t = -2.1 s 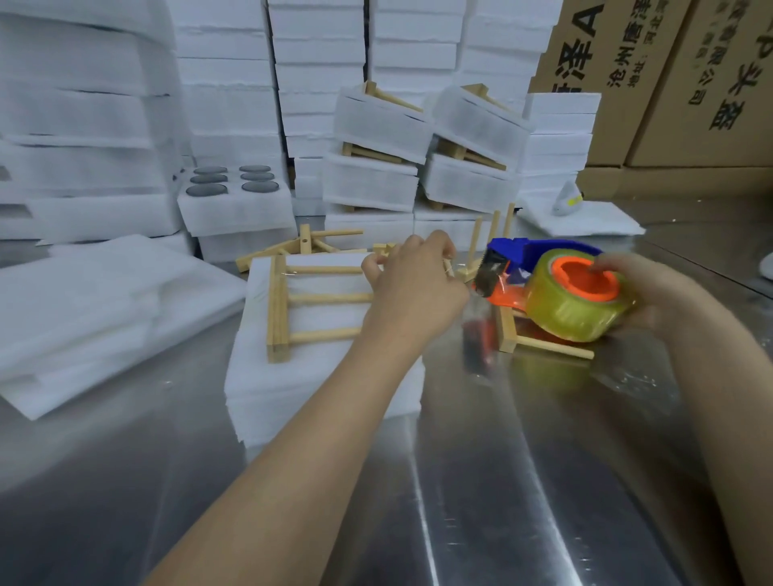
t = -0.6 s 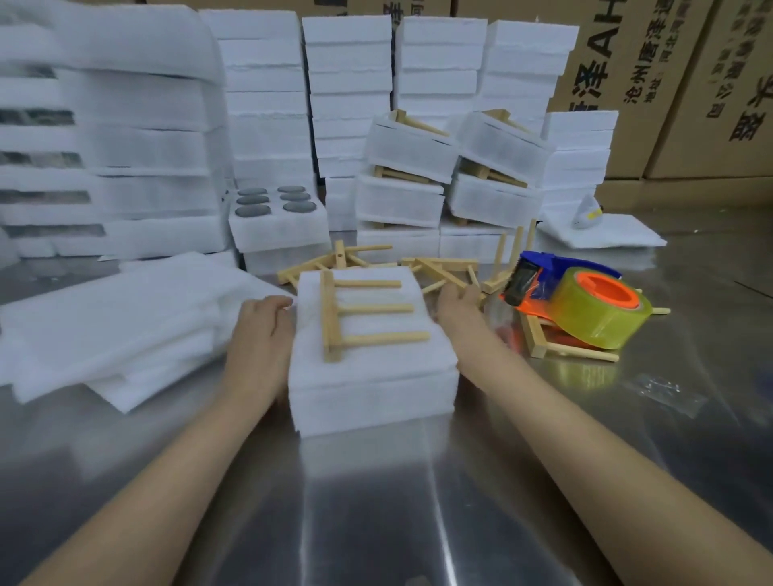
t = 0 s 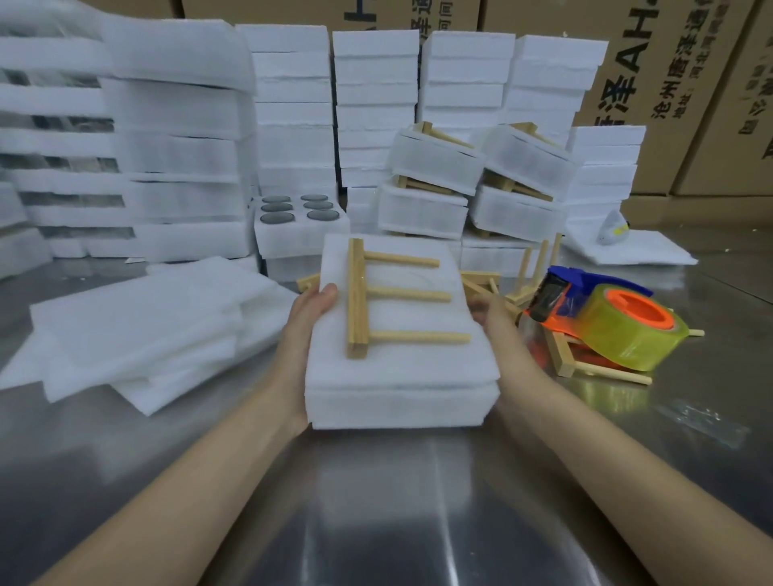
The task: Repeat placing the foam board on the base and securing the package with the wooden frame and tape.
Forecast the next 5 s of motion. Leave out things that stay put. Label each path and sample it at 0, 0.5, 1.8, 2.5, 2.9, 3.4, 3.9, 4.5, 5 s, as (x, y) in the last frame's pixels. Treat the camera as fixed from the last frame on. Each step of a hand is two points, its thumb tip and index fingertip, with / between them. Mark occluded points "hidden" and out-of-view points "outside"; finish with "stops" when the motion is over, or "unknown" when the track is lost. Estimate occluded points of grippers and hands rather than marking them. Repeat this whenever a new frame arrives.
foam package with taped wooden frame: (399, 332) (401, 319) (432, 39) (447, 101) (442, 100) (464, 113) stops
foam base with six cups: (302, 225) (302, 225) (302, 225) (302, 225) (302, 225) (291, 224) (334, 249) (380, 351) (413, 401)
left hand: (339, 288)/(346, 291) (325, 290)/(357, 283) (375, 316)/(380, 328) (366, 323)/(372, 335) (359, 318)/(369, 330) (347, 316)/(360, 299) (256, 294)/(282, 285) (322, 325)/(317, 286) (347, 353)/(318, 315)

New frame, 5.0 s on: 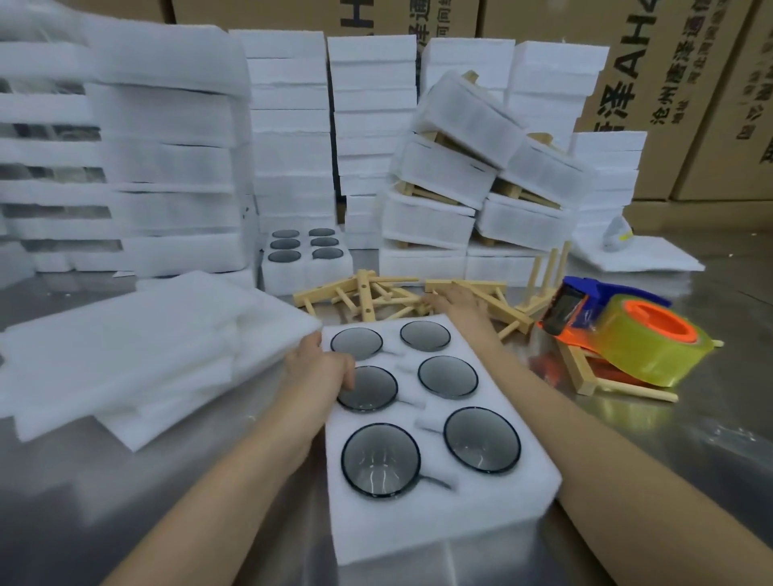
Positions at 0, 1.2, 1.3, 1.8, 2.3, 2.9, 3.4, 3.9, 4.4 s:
foam base with six cups: (429, 429) (410, 491) stops
white foam sheet: (115, 341) (96, 342) (95, 341) (371, 335) (322, 315) (400, 369) (398, 379) stops
left hand: (353, 373)/(320, 331) (217, 325)/(169, 328) (215, 321)/(174, 326) (325, 285)/(341, 308) (307, 306)/(270, 243) (339, 327)/(318, 308) (332, 350)/(313, 333) (337, 342)/(319, 334) (342, 341)/(323, 332)
right hand: (430, 313)/(426, 298) (468, 323)/(456, 319) (463, 324)/(452, 322) (472, 280)/(447, 266) (410, 353)/(406, 300) (437, 337)/(426, 304) (426, 343)/(422, 315) (428, 338)/(424, 320) (488, 339)/(470, 338)

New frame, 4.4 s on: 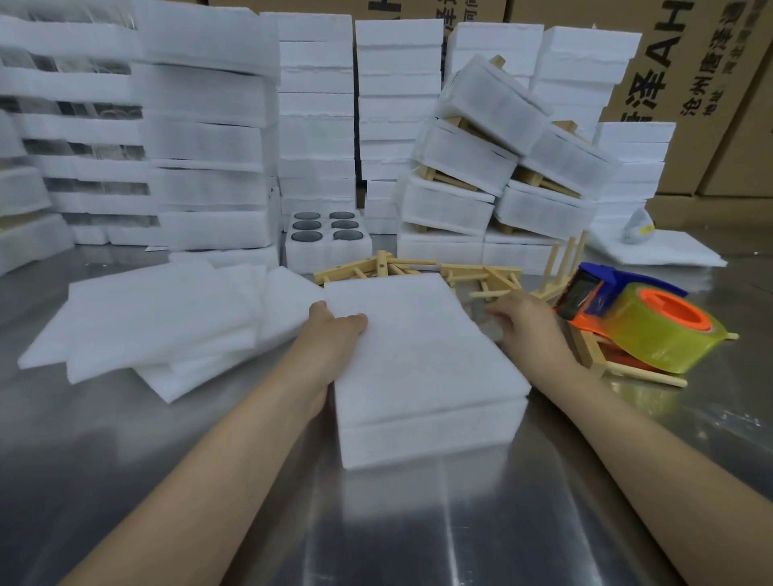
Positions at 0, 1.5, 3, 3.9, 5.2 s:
blue and orange tape dispenser: (644, 318) (644, 318) (518, 227) (603, 241) (581, 288)
white foam sheet: (417, 344) (441, 362) stops
wooden frame with three pegs: (501, 286) (390, 327) (423, 321) stops
left hand: (363, 314)/(344, 307) (347, 306)/(353, 305) (357, 227)/(398, 249) (236, 215)/(272, 223) (313, 336)/(307, 349)
right hand: (502, 321)/(484, 320) (431, 354)/(412, 347) (534, 272)/(536, 235) (615, 264)/(677, 192) (610, 305)/(619, 242)

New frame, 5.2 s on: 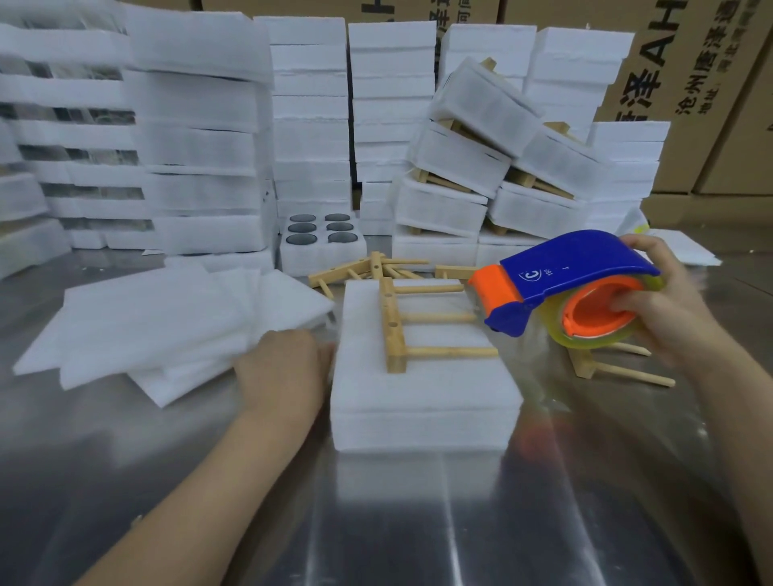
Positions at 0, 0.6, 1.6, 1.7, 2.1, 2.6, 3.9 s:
blue and orange tape dispenser: (570, 290) (564, 295) (664, 302) (663, 302) (642, 301) (738, 238) (636, 301)
left hand: (305, 339)/(300, 352) (442, 277)/(437, 269) (518, 305)/(510, 272) (514, 308)/(509, 295) (508, 305)/(516, 314) (524, 295)/(532, 312) (515, 274)/(486, 223)
right hand: (598, 307)/(606, 244) (590, 310)/(594, 252) (684, 291)/(720, 242) (681, 293)/(719, 241) (677, 301)/(687, 240) (746, 259)/outside (545, 349)/(538, 309)

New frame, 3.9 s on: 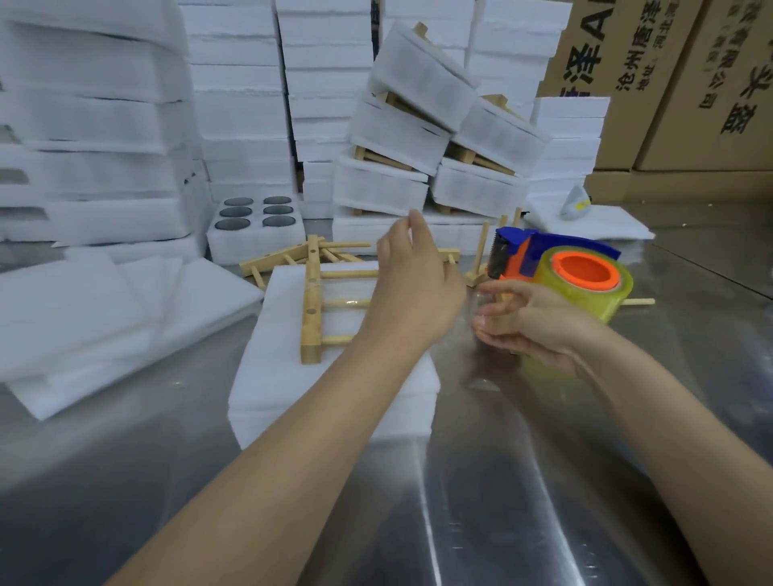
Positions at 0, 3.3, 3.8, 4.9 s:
foam base with six cups: (399, 416) (333, 338) (320, 298) (306, 309)
white foam sheet: (290, 353) (309, 276) (307, 241) (289, 263)
wooden frame with three pegs: (330, 308) (291, 248) (323, 208) (267, 233)
left hand: (441, 252)/(411, 199) (217, 292)/(266, 284) (234, 259)/(280, 256) (217, 252)/(257, 252)
right hand: (477, 328)/(472, 288) (439, 228)/(433, 210) (383, 308)/(396, 235) (396, 293)/(402, 309)

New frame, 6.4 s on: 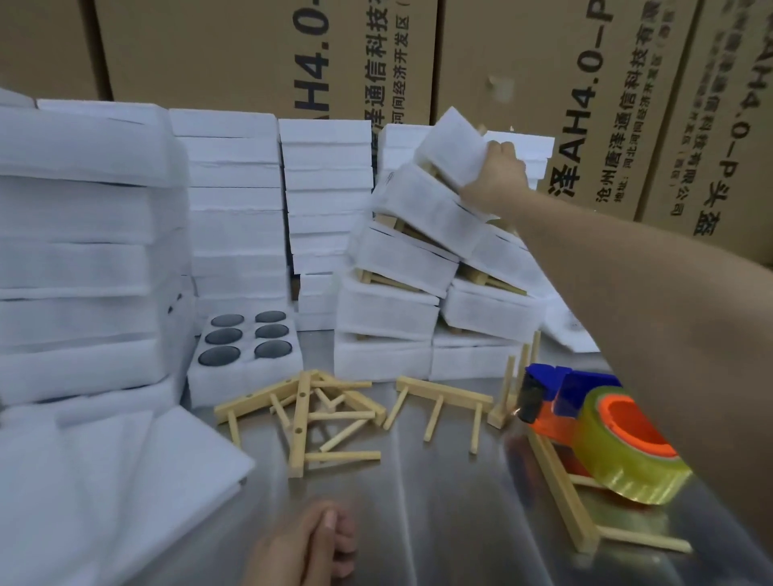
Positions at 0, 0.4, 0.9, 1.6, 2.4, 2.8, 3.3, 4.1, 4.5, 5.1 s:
foam base with six cups: (455, 153) (473, 173) (495, 185) stops
white foam sheet: (467, 128) (483, 146) (506, 159) stops
wooden frame with three pegs: (482, 129) (492, 143) stops
foam base with six cups: (246, 354) (246, 354) (246, 354) (229, 363) outside outside outside stops
white foam sheet: (187, 471) (187, 471) (187, 471) (187, 471) (187, 471) (181, 469) (181, 470) (402, 432) (396, 445) (390, 496)
white foam sheet: (36, 507) (36, 507) (36, 507) (36, 507) (36, 507) (36, 507) (36, 507) outside (11, 584) outside
white foam sheet: (103, 465) (103, 465) (103, 465) (103, 465) (103, 465) (103, 465) (103, 465) (121, 487) (183, 511) (181, 470)
left hand: (329, 516)/(350, 523) (328, 511)/(352, 533) (324, 490)/(332, 511) (281, 522)/(288, 484) (248, 529)/(270, 539) (159, 537)/(176, 500) (164, 527)/(160, 554) (270, 532)/(338, 524) (303, 503)/(298, 466) (149, 446)/(176, 456)
right hand: (462, 185)/(486, 154) (491, 203)/(507, 168) (425, 325)/(400, 307) (265, 372)/(250, 341) outside outside/(361, 567) (449, 486)/(439, 457) (492, 470)/(460, 392) (465, 501)/(451, 395) (444, 506)/(430, 446)

